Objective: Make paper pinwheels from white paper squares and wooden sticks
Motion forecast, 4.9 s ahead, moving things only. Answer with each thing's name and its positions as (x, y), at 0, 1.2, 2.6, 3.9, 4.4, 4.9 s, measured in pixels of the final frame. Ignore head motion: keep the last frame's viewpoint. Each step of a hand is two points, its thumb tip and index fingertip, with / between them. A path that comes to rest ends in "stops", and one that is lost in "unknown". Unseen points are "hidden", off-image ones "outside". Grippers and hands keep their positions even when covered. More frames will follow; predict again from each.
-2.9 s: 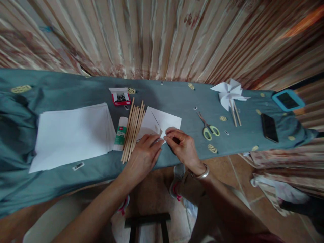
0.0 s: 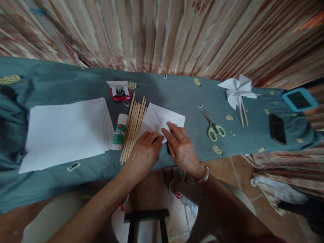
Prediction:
white paper square folded into a pinwheel: (161, 125) (163, 127) (175, 128) (168, 135) stops
left hand: (159, 144)/(163, 140) (160, 145)/(162, 141) (155, 135)/(166, 121) (165, 156)/(168, 153) (165, 160)/(176, 151) (166, 160)/(171, 154)
right hand: (169, 141)/(161, 130) (181, 122)/(179, 110) (194, 133)/(194, 127) (184, 153)/(179, 145) (174, 145)/(174, 138) (176, 147)/(169, 143)

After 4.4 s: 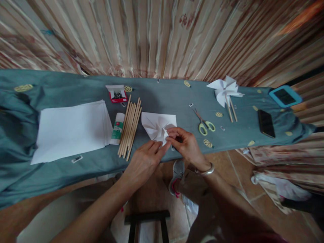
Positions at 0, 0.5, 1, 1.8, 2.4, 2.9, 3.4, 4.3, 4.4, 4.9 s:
white paper square folded into a pinwheel: (159, 130) (159, 129) (159, 129) (159, 128) (158, 128) (158, 127) (158, 128) (164, 129) (165, 130) (169, 131)
left hand: (158, 153)/(168, 144) (160, 153)/(164, 148) (160, 152)/(163, 147) (160, 152)/(163, 149) (160, 152)/(162, 151) (160, 152)/(162, 151) (158, 151)/(162, 149) (154, 148)/(161, 138) (153, 145)/(158, 134) (173, 159)/(175, 147)
right hand: (166, 139)/(166, 133) (168, 140)/(162, 138) (167, 144)/(160, 138) (166, 143)/(159, 137) (166, 142)/(156, 133) (164, 141)/(155, 134) (164, 141)/(155, 134) (173, 118)/(170, 115) (176, 118)/(174, 115) (188, 128)/(187, 121)

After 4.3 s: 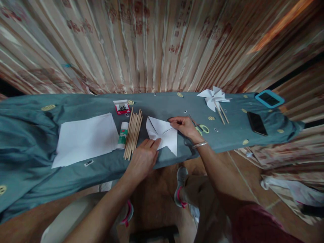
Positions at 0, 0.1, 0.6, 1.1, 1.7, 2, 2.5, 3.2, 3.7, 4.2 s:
left hand: (156, 151)/(161, 141) (154, 147)/(158, 137) (173, 159)/(174, 148) (159, 150)/(163, 148) (159, 149)/(163, 144) (166, 154)/(167, 148) (165, 150)/(166, 148) (164, 152)/(169, 143) (163, 153)/(168, 147) (162, 152)/(168, 145)
right hand: (171, 124)/(168, 122) (173, 124)/(171, 121) (185, 132)/(184, 125) (181, 134)/(178, 128) (176, 148)/(170, 137) (181, 144)/(172, 138) (181, 141)/(174, 138) (169, 140)/(167, 138) (171, 141)/(166, 137) (172, 148)/(164, 138)

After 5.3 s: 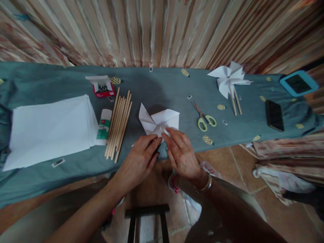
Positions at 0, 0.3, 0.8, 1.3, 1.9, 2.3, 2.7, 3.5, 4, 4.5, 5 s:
white paper square folded into a pinwheel: (159, 126) (159, 127) (159, 126) (159, 126) (158, 126) (157, 125) (157, 125) (162, 124) (164, 126) (162, 138) (165, 128)
left hand: (156, 153)/(163, 140) (156, 153)/(162, 141) (156, 152)/(162, 139) (157, 152)/(162, 138) (157, 152)/(162, 138) (157, 151)/(160, 138) (157, 151)/(161, 138) (154, 148)/(159, 133) (155, 145)/(159, 128) (149, 138)/(148, 120) (153, 141)/(154, 125)
right hand: (169, 147)/(162, 135) (168, 147)/(160, 134) (168, 147)/(160, 133) (166, 146)/(158, 132) (166, 144)/(157, 129) (166, 143)/(156, 129) (165, 139)/(155, 129) (176, 128)/(165, 121) (175, 118)/(172, 104) (181, 142)/(177, 130) (182, 137)/(183, 127)

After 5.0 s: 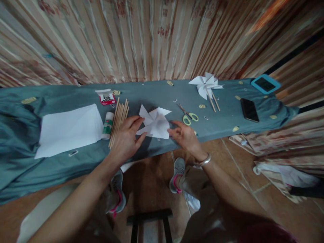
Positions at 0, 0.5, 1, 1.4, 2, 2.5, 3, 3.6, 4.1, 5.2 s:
left hand: (145, 132)/(145, 120) (156, 138)/(156, 137) (152, 132)/(155, 133) (152, 131)/(154, 129) (152, 131)/(155, 130) (152, 131)/(155, 131) (152, 132)/(155, 131) (152, 132)/(155, 132) (152, 132)/(155, 132) (131, 130)/(134, 132)
right hand: (169, 130)/(170, 123) (172, 133)/(162, 129) (172, 132)/(163, 128) (167, 135)/(159, 126) (163, 135)/(156, 126) (163, 135)/(155, 127) (162, 132)/(155, 123) (161, 132)/(153, 122) (161, 132)/(153, 122) (160, 125)/(152, 124)

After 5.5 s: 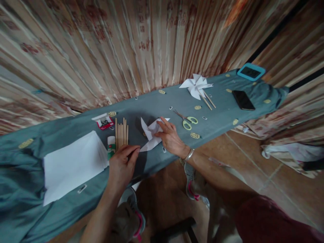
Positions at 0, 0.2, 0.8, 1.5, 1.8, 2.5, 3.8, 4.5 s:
left hand: (138, 149)/(141, 148) (138, 146)/(141, 145) (139, 145)/(136, 136) (144, 142)/(134, 129) (154, 147)/(152, 140) (155, 143)/(158, 140) (155, 143)/(158, 140) (143, 134)/(144, 133)
right hand: (162, 135)/(154, 137) (162, 135)/(154, 136) (166, 127)/(158, 122) (159, 130)/(164, 120) (167, 132)/(164, 125) (168, 138)/(161, 135) (163, 141)/(156, 134) (163, 139)/(156, 135)

